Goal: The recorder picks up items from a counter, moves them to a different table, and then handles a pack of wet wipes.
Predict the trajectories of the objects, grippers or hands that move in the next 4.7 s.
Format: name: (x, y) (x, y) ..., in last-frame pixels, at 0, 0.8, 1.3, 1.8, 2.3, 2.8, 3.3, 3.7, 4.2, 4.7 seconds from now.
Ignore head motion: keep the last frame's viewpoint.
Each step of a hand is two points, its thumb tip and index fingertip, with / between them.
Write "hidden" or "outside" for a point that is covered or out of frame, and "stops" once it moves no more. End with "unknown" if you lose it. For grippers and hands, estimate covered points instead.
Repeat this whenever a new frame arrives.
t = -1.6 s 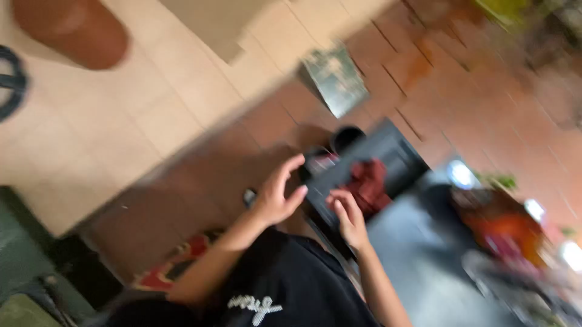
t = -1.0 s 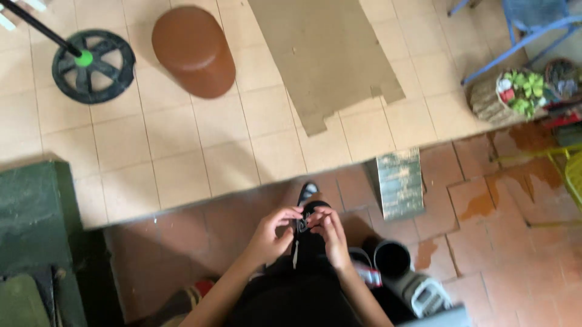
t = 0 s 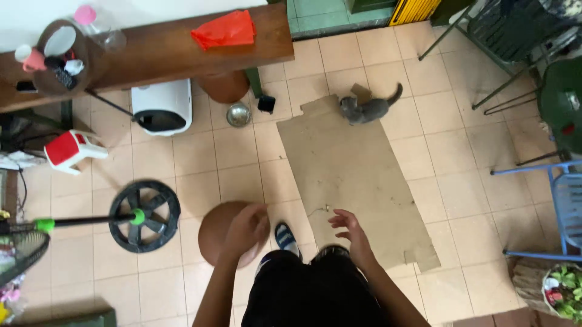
left hand: (265, 220)/(265, 206) outside outside outside outside outside outside outside outside outside
right hand: (352, 221)/(337, 212) outside outside outside outside outside outside outside outside outside

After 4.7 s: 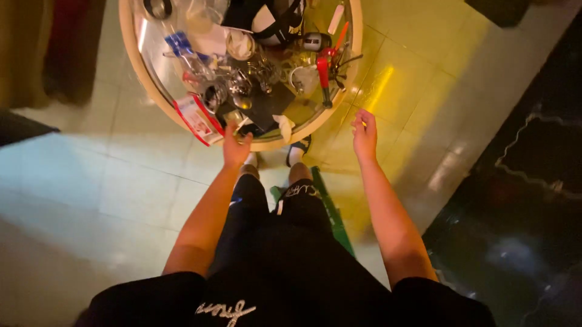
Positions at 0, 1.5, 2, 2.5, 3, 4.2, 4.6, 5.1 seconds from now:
clear plastic jug with red tongs and utensils: (329, 68) (348, 121) (286, 200) (176, 258) (0, 321) outside outside outside
cup of metal bar tools with strainer: (239, 88) (266, 122) (217, 208) (110, 318) outside outside outside outside
left hand: (250, 134)/(234, 121) (259, 119)/(248, 106) (225, 227)/(189, 221) outside outside outside outside unknown
right hand: (358, 117)/(359, 111) (369, 118)/(368, 110) (300, 170)/(290, 159) (183, 239)/(177, 230) (1, 304)/(1, 294) outside outside outside

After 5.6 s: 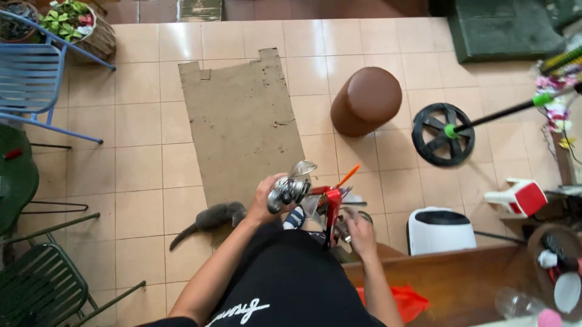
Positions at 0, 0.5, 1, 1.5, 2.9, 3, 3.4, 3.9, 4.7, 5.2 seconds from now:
clear plastic jug with red tongs and utensils: (329, 204) (354, 66) outside outside outside outside outside outside stops
cup of metal bar tools with strainer: (288, 192) (317, 45) outside outside outside outside outside outside outside outside
left hand: (293, 206)/(286, 176) (320, 61)/(315, 33) outside outside outside outside outside outside outside outside
right hand: (347, 219)/(348, 223) (363, 74)/(362, 72) outside outside outside outside outside outside outside outside

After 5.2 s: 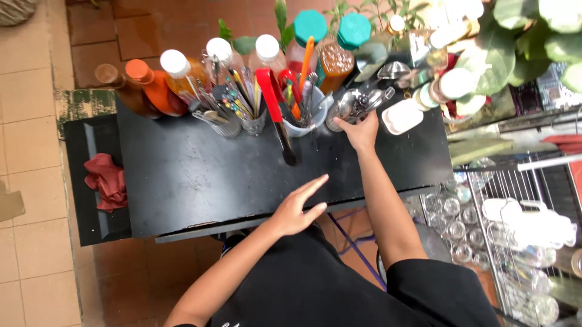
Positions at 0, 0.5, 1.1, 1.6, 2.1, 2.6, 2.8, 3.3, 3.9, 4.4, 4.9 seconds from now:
left hand: (324, 206)/(325, 176) (284, 218)/(280, 186) (54, 240)/(43, 228) outside outside outside outside outside outside outside outside
right hand: (335, 119)/(355, 100) (374, 129)/(395, 117) (208, 221)/(205, 221) (8, 265)/(30, 261) outside outside outside outside outside outside outside

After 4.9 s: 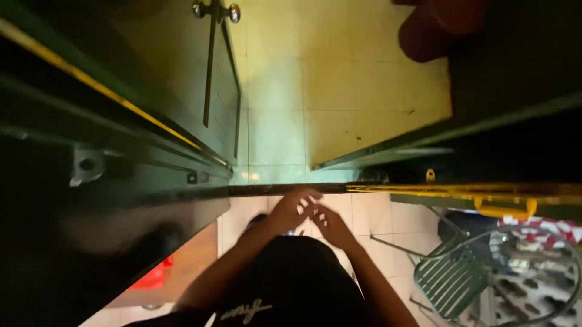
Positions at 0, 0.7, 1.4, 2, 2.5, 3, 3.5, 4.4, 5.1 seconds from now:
left hand: (313, 211)/(319, 202) (308, 20)/(308, 9) outside outside outside outside outside outside outside
right hand: (310, 219)/(306, 212) outside/(325, 7) outside outside outside outside outside outside outside

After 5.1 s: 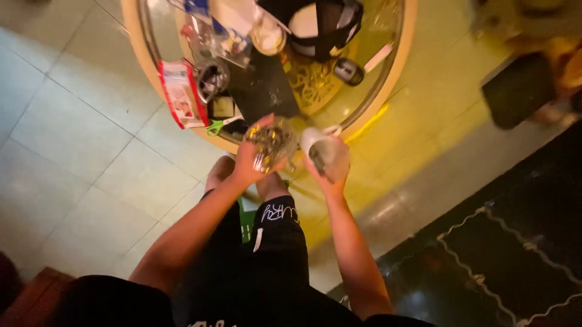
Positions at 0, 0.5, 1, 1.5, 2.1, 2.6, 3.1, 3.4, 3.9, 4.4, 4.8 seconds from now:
glass of metal forks: (270, 145) (110, 244) outside outside outside outside outside outside hidden hidden hidden
white mug of wrapped straws: (324, 153) (104, 185) outside outside outside outside outside hidden hidden hidden hidden
left hand: (286, 161)/(274, 125) (131, 272)/(108, 240) outside outside outside outside outside unknown

